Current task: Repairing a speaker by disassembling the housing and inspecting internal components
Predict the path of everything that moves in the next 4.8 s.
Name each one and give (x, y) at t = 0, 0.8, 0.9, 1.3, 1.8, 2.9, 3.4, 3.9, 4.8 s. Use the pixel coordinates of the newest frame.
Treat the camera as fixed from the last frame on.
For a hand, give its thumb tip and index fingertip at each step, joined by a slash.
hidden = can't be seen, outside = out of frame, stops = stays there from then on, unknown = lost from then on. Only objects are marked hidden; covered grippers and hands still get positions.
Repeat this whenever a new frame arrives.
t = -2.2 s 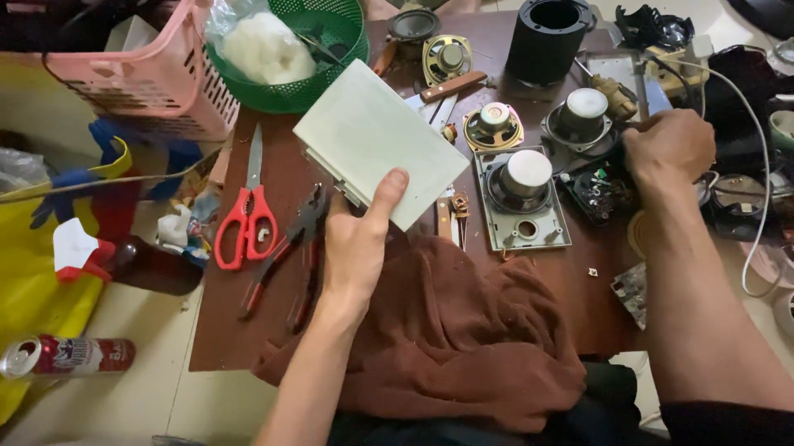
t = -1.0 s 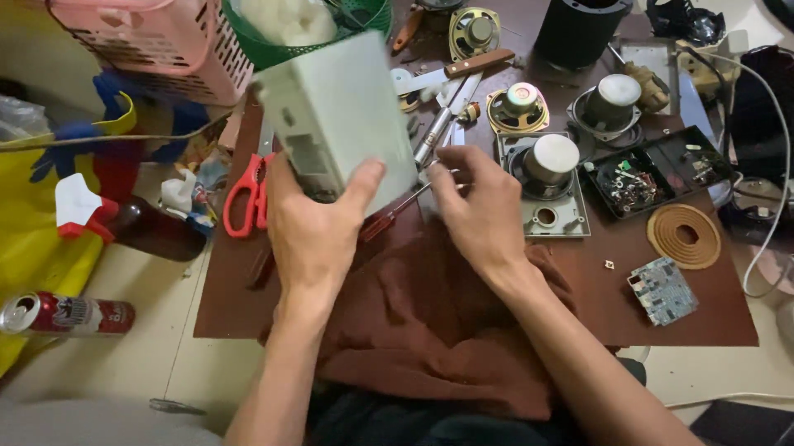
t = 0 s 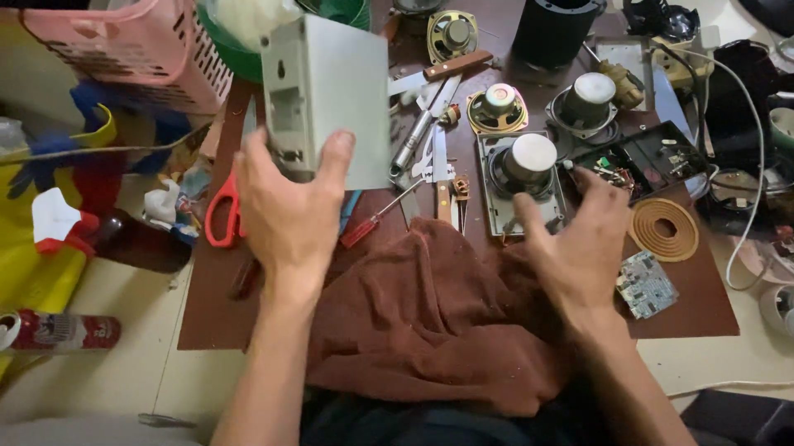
gray speaker housing: (325, 102) (271, 106) (275, 91) (518, 133) (600, 134) (578, 135) (572, 135) (574, 130) (579, 127)
brown cloth: (434, 320) (407, 331) (404, 333) (459, 329) stops
blue toothbrush: (350, 208) (350, 208) (350, 208) (350, 208) (376, 181) (310, 168) (271, 181) (247, 204) (195, 162)
small red screwdriver: (372, 222) (372, 222) (372, 222) (372, 222) (386, 196) (304, 168) (265, 177) hidden hidden
left hand: (342, 137)/(279, 135) (280, 115)/(203, 116) (280, 100)/(206, 110) (492, 170)/(435, 157) (383, 212)/(362, 196) (328, 197)/(292, 180) (268, 197)/(251, 182) (244, 225)/(199, 236) (203, 182)/(198, 195)
right hand: (519, 196)/(578, 171) (444, 299)/(439, 291) (441, 298)/(451, 303) (515, 172)/(490, 157) (632, 160)/(568, 138) (611, 163)/(566, 136) (607, 161)/(561, 132) (609, 158)/(559, 133) (619, 156)/(558, 129)

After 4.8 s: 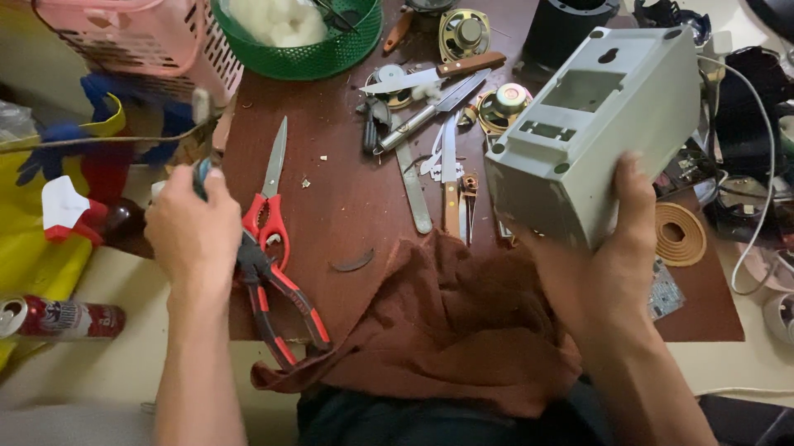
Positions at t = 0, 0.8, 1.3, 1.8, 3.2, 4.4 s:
gray speaker housing: (593, 130) (586, 132) (591, 133) (610, 131) (646, 134) (662, 134)
blue toothbrush: (202, 155) (211, 188) (226, 177) hidden (251, 195) (251, 195)
wooden-handled knife: (450, 180) (450, 180) (450, 180) (450, 180) (437, 139) (523, 124)
flat metal file: (413, 188) (413, 188) (413, 188) (413, 188) hidden (491, 116)
silver cylindrical tool: (412, 125) (412, 125) (412, 125) (412, 125) (419, 126) (505, 104)
left hand: (210, 176)/(204, 188) (225, 225)/(211, 230) (228, 206)/(193, 195) (242, 200)/(234, 172) (417, 198)/(403, 179) (495, 191)/(518, 156)
right hand: (634, 160)/(571, 131) (626, 161)/(569, 128) (631, 161)/(583, 131) (648, 156)/(598, 130) (689, 159)/(634, 125) (703, 160)/(648, 121)

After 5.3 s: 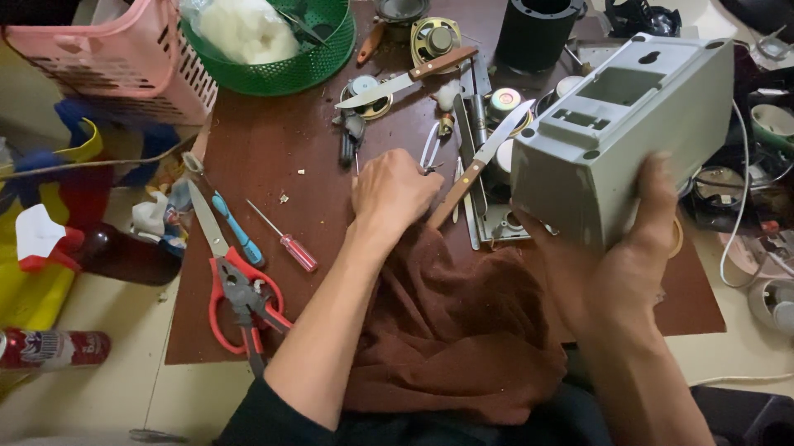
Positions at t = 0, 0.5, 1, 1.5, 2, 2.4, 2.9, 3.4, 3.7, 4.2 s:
gray speaker housing: (620, 136) (620, 136) (621, 139) (633, 134) (632, 133) (632, 129) (666, 127) (718, 139) (712, 140) (699, 133)
small copper coil part: hidden (417, 177) (404, 214) stops
white plastic loop with tag: (431, 146) (431, 146) (431, 146) (435, 133) (440, 130) (435, 113) (416, 128) stops
left hand: (426, 185)/(417, 202) (418, 181)/(396, 174) (386, 132)/(380, 139) (435, 156)/(410, 148) (435, 151)/(425, 170) (422, 130)/(416, 107) (351, 125)/(354, 121) (510, 204)/(513, 217) (506, 238)/(520, 227) (521, 245)/(515, 238)
right hand: (662, 160)/(620, 125) (660, 161)/(612, 122) (659, 162)/(617, 131) (673, 157)/(632, 120) (679, 155)/(636, 120) (673, 151)/(639, 124) (714, 151)/(653, 108) (774, 163)/(719, 120) (767, 161)/(706, 118) (748, 155)/(686, 109)

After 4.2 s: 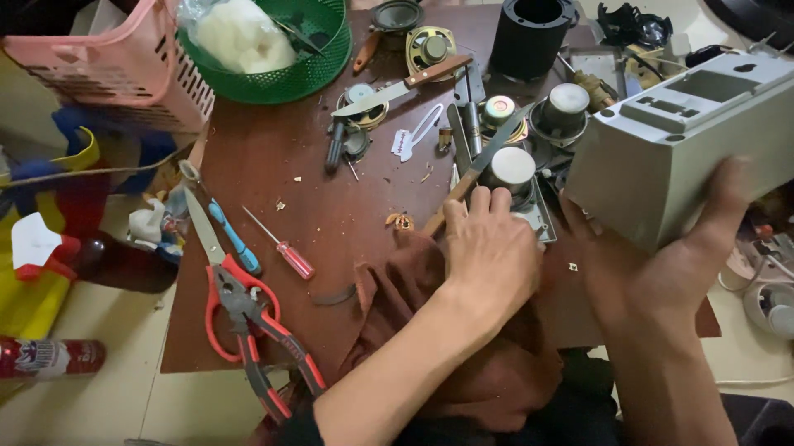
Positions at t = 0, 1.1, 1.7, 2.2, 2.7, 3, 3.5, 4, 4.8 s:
gray speaker housing: (685, 142) (606, 140) (593, 136) (479, 128) (508, 130) (504, 136) (503, 141) (511, 139) (513, 140)
brown cloth: (484, 365) (475, 340) (460, 312) (432, 322) (415, 311) (408, 288) (388, 290) stops
black-handled tool: (334, 147) (334, 147) (334, 147) (334, 147) (334, 147) (334, 147) (334, 147) (324, 124) (325, 114)
left hand: (516, 251)/(510, 244) (483, 235)/(492, 219) (455, 239)/(418, 227) (418, 256)/(425, 244) (431, 213)/(430, 198) (387, 222)/(388, 196) (384, 184)/(378, 183) (309, 147)/(293, 122) (300, 145)/(294, 129)
right hand: (732, 164)/(673, 118) (633, 164)/(572, 136) (620, 162)/(575, 129) (510, 142)/(474, 123) (518, 148)/(488, 154) (524, 147)/(487, 159) (512, 156)/(487, 169) (525, 149)/(495, 160) (526, 135)/(495, 155)

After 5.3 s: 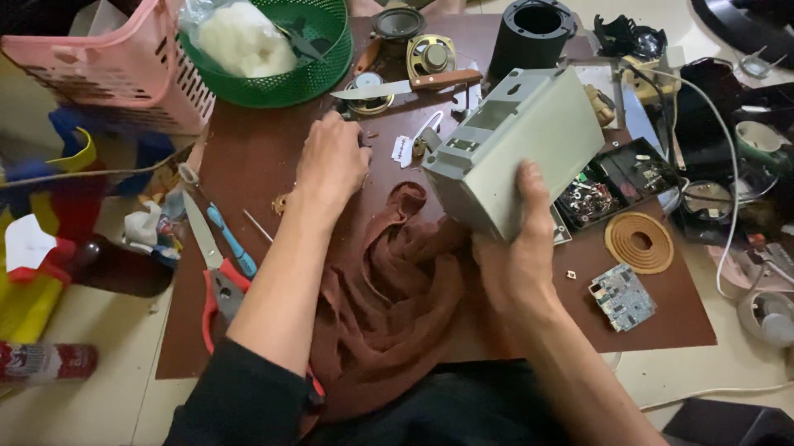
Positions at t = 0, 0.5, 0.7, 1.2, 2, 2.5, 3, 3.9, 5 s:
gray speaker housing: (515, 149) (514, 149) (513, 148) (514, 151) (512, 153) (513, 151) (514, 153) (591, 129) (489, 149)
brown cloth: (387, 295) (387, 295) (387, 295) (366, 265) (351, 266) (351, 266) (351, 266) (351, 266) (389, 320)
red-handled scissors: (217, 273) (217, 273) (217, 273) (217, 273) (217, 273) (217, 273) (223, 254) (332, 305) (384, 265)
red and black pliers: (232, 300) (232, 300) (232, 300) (232, 300) (232, 300) (232, 300) (251, 353) (289, 382) hidden
blue toothbrush: (221, 224) (221, 224) (221, 224) (221, 224) (209, 226) (203, 227) (225, 214) (453, 247) (432, 285)
small red screwdriver: (259, 227) (259, 227) (259, 227) (259, 227) (219, 201) (203, 215) hidden hidden hidden
left hand: (360, 151)/(356, 143) (365, 168)/(367, 168) (417, 215)/(385, 202) (347, 207)/(367, 186) (238, 223)/(245, 229) (223, 236)/(183, 245) (242, 210)/(216, 202) (454, 270)/(440, 255) (383, 226)/(387, 207)
right hand: (528, 147)/(496, 168) (530, 139)/(494, 168) (529, 154)/(495, 171) (535, 154)/(500, 171) (532, 150)/(500, 177) (535, 151)/(503, 176) (534, 154)/(502, 177) (605, 166)/(579, 143) (518, 180)/(467, 147)

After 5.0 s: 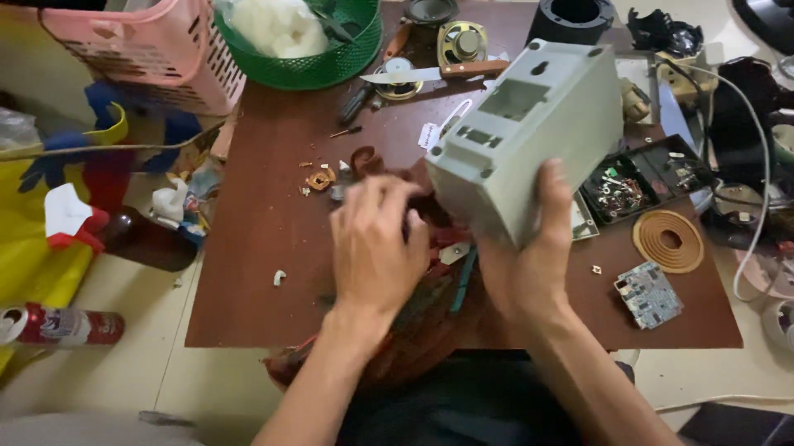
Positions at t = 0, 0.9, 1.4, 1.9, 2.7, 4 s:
gray speaker housing: (527, 136) (527, 143) (608, 123) (575, 123) (660, 108) (518, 145)
brown cloth: (416, 304) (388, 222) (399, 210) (399, 210) (399, 210) (300, 227)
red-handled scissors: (440, 250) (440, 250) (440, 250) (411, 252) (476, 170) hidden
red and black pliers: hidden (396, 304) (396, 304) (396, 304) (477, 238) (445, 256)
left hand: (412, 212)/(416, 193) (348, 197)/(343, 150) (391, 237)/(359, 223) (438, 308)/(382, 252) (470, 179)/(471, 196) (283, 227)/(296, 201)
right hand: (558, 168)/(503, 135) (482, 186)/(512, 187) (582, 155)/(596, 157) (562, 151)/(568, 175) (652, 136)/(636, 131) (508, 182)/(521, 169)

